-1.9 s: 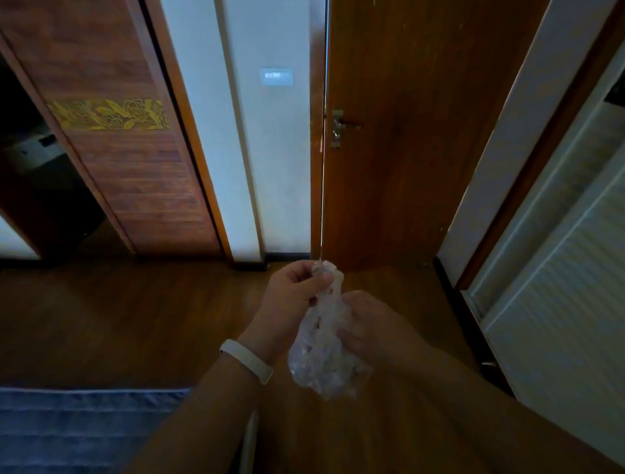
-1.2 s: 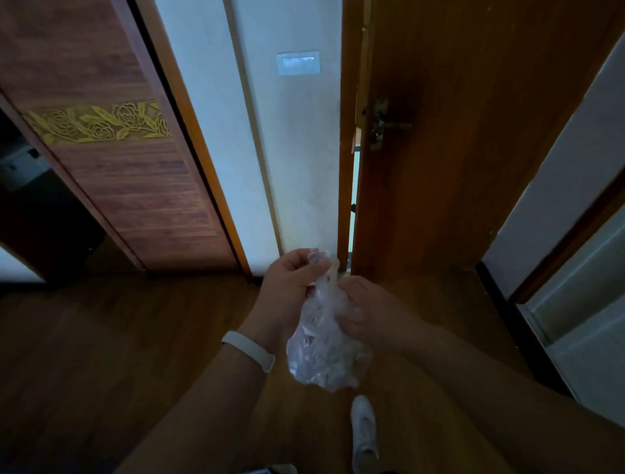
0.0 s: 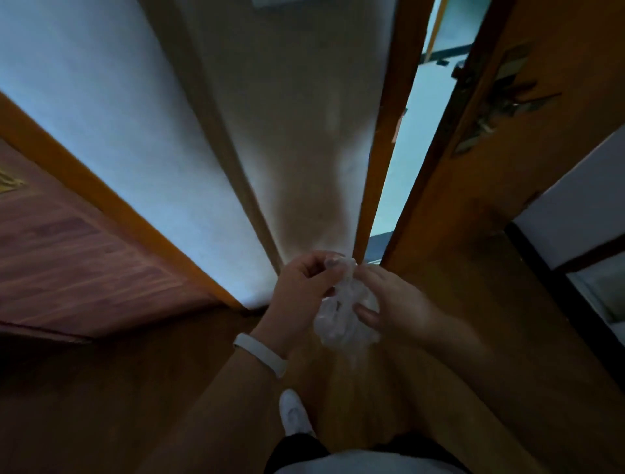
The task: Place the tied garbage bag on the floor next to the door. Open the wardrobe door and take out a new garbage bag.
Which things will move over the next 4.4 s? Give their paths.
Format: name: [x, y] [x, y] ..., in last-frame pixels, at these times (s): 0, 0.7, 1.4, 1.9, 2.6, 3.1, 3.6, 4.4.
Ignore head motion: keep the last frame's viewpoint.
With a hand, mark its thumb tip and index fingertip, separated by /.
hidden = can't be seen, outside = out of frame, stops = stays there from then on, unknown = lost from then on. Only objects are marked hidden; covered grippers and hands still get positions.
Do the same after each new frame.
tied translucent white garbage bag: [344, 313] [328, 289] [326, 292] [323, 298] [323, 298] [323, 298] hidden hidden
left hand: [342, 265]/[350, 262] [325, 256]/[328, 251] [322, 276]/[322, 272] [320, 273]/[319, 266] [314, 227]/[311, 209] [441, 224]/[442, 181] outside unknown
right hand: [352, 304]/[348, 269] [333, 281]/[331, 262] [333, 288]/[331, 274] [339, 274]/[339, 266] [342, 221]/[348, 203] [546, 244]/[567, 201] unknown

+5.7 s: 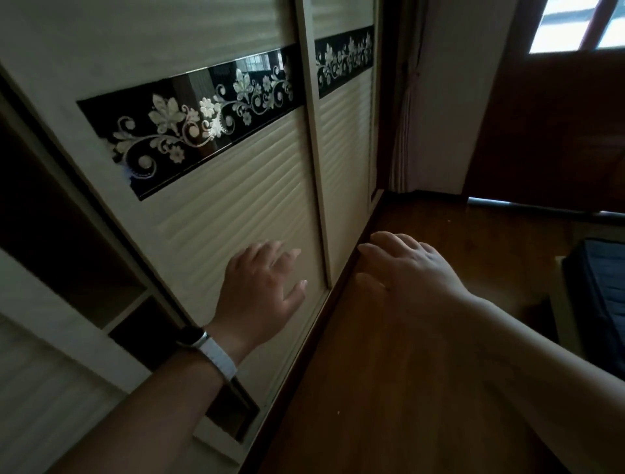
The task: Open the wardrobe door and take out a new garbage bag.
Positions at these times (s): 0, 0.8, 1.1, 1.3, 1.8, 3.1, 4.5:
white sliding wardrobe door with floral band: [346, 122] [346, 122] [346, 122] [346, 122] [346, 122] [341, 68] [361, 53]
left hand: [300, 283]/[291, 255] [316, 149]/[313, 137] [316, 127]/[313, 114] [315, 120]/[311, 109] [307, 67]/[300, 53] [292, 74]/[288, 59] [341, 53]/[331, 28]
right hand: [357, 274]/[358, 244] [338, 142]/[341, 133] [334, 118]/[335, 109] [332, 111]/[332, 101] [323, 74]/[319, 60] [309, 73]/[309, 51] [335, 71]/[340, 51]

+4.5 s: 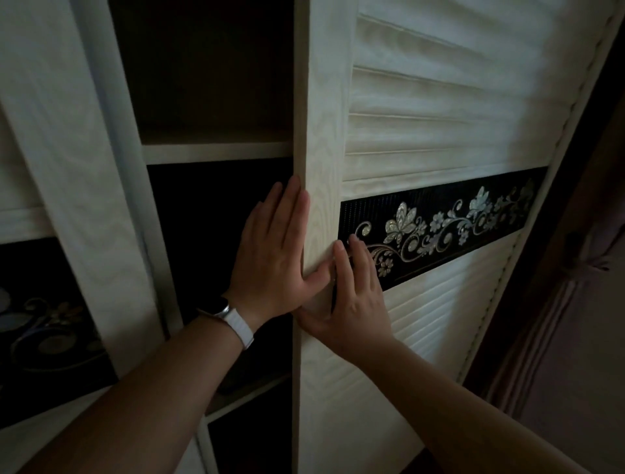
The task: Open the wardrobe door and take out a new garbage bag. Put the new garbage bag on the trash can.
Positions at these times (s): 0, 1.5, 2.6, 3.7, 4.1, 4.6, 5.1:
white sliding wardrobe door with floral band: [430, 244] [482, 231] [471, 267] stops
blue plastic garbage bag: hidden [306, 252] [306, 252] [353, 342] outside hidden outside
left hand: [331, 254]/[301, 189] [421, 228]/[415, 183] [277, 362]/[264, 350] [357, 377]/[342, 371] outside outside outside
right hand: [293, 297]/[338, 243] [393, 262]/[428, 222] [310, 353]/[300, 324] [387, 376]/[386, 373] outside outside outside

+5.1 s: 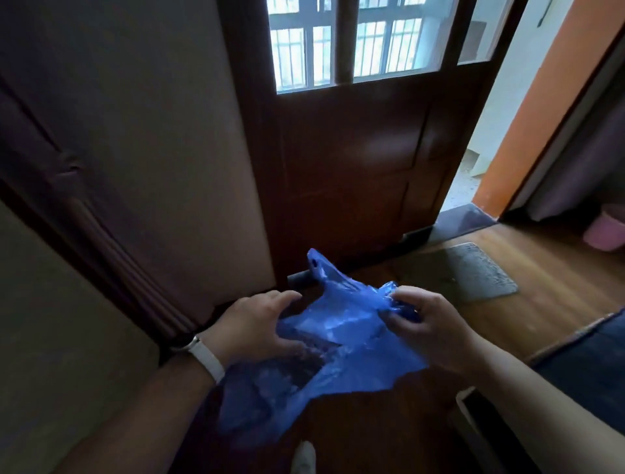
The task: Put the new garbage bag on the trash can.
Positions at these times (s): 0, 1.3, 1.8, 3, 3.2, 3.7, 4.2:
blue plastic garbage bag: [327, 347] [507, 146] [579, 126] outside outside outside outside
left hand: [310, 348]/[304, 295] [431, 179]/[435, 174] [495, 160]/[500, 160] outside outside outside outside
right hand: [375, 314]/[387, 321] [535, 202]/[537, 203] [605, 198]/[611, 195] outside outside outside outside

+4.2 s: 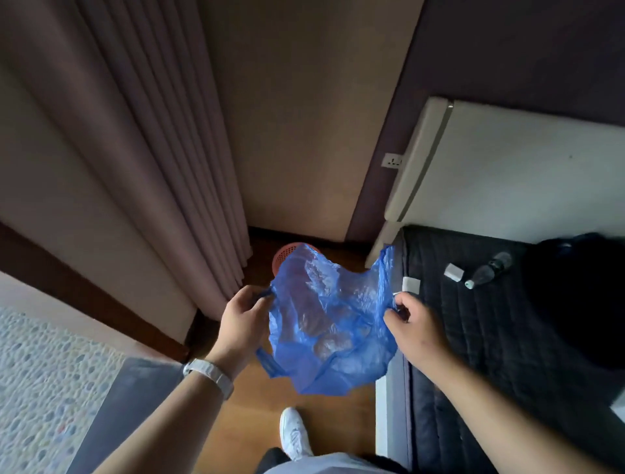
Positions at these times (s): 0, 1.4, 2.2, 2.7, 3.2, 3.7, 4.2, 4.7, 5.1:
blue plastic garbage bag: [329, 321] [305, 191] [296, 250] [309, 259] [303, 265] [300, 268] stops
left hand: [271, 297]/[273, 299] [288, 201]/[289, 207] [292, 263]/[293, 264] [306, 274]/[294, 272] [315, 299]/[306, 288] [311, 292]/[310, 290] [305, 295]/[307, 292] [312, 303]/[301, 307] [319, 293]/[315, 288]
right hand: [388, 315]/[401, 319] [322, 180]/[323, 181] [306, 236]/[305, 237] [319, 242]/[320, 242] [315, 239]/[317, 238] [318, 265]/[311, 263] [332, 260]/[329, 260] [323, 262]/[326, 264] [320, 262]/[316, 256]

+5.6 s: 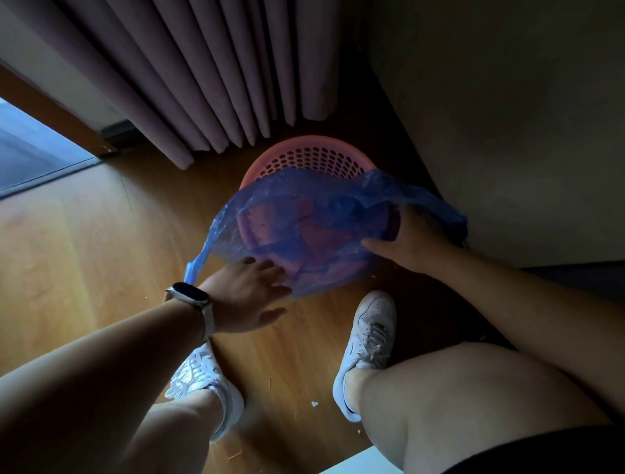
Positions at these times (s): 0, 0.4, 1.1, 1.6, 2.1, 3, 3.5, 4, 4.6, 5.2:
blue plastic garbage bag: [312, 232] [313, 229] [297, 242] [283, 252] [284, 248] [289, 248] [285, 250] [285, 263] [278, 269] [278, 292]
pink perforated trash can: [312, 210] [312, 210] [297, 231] [281, 246] [283, 245] [289, 247] [285, 246] [285, 259] [278, 265] [278, 287]
left hand: [280, 306]/[276, 298] [269, 239]/[247, 206] [237, 234]/[228, 195] [222, 249]/[224, 195] [231, 215]/[216, 202] [221, 183]/[219, 181] [259, 212]/[261, 185] [257, 201]/[250, 192] [252, 200]/[231, 218] [297, 215]/[297, 196]
right hand: [361, 240]/[381, 201] [359, 204]/[372, 183] [346, 230]/[348, 225] [348, 239]/[334, 218] [323, 221]/[331, 177] [307, 196]/[307, 165] [307, 188]/[310, 165] [312, 198]/[323, 195] [303, 203]/[316, 199] [292, 219]/[290, 204]

